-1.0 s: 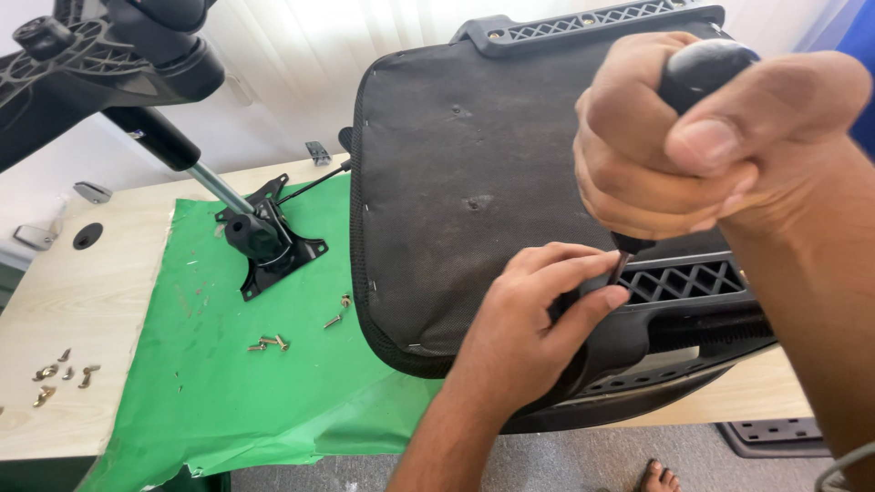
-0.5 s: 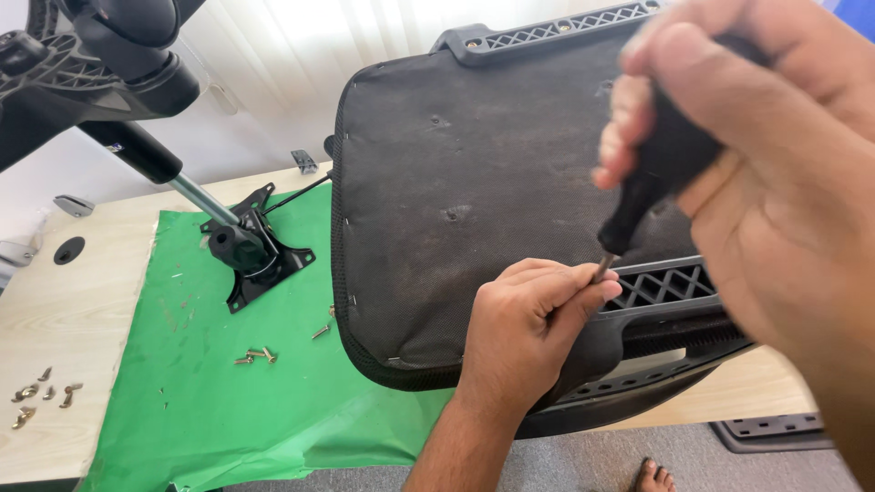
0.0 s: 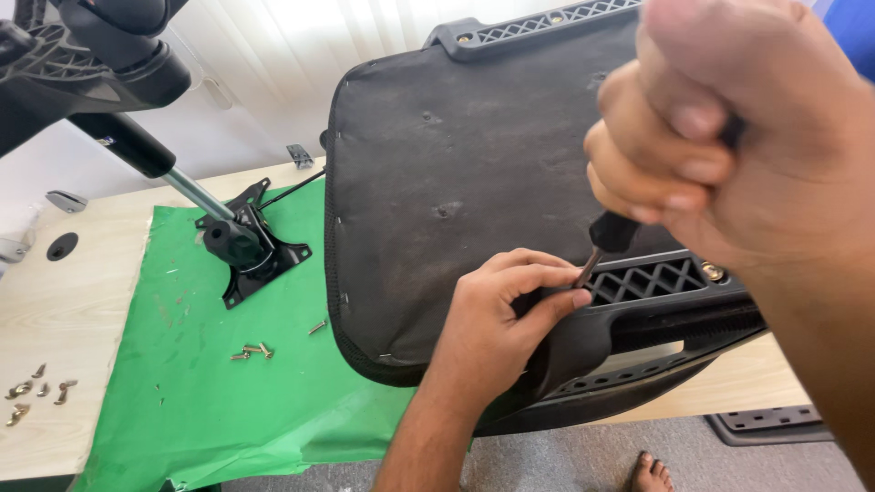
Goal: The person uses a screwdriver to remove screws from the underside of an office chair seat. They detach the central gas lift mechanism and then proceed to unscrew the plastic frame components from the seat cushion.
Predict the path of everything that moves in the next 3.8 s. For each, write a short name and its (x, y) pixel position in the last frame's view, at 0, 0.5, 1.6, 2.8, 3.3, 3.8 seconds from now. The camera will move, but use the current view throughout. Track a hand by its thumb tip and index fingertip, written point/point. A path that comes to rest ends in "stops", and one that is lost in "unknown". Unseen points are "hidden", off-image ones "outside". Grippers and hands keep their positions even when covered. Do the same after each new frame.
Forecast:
black-handled screwdriver: (632, 212) (633, 159) (643, 177) (667, 205) (597, 183) (664, 182)
left hand: (587, 298)/(583, 273) (577, 277)/(591, 266) (599, 290)/(584, 281) (600, 292)/(571, 289) (589, 285)/(567, 283) (558, 255)/(576, 259)
right hand: outside/(709, 116) (700, 3)/(631, 59) (758, 78)/(669, 156) (693, 6)/(663, 93) (591, 20)/(589, 89) outside/(700, 40)

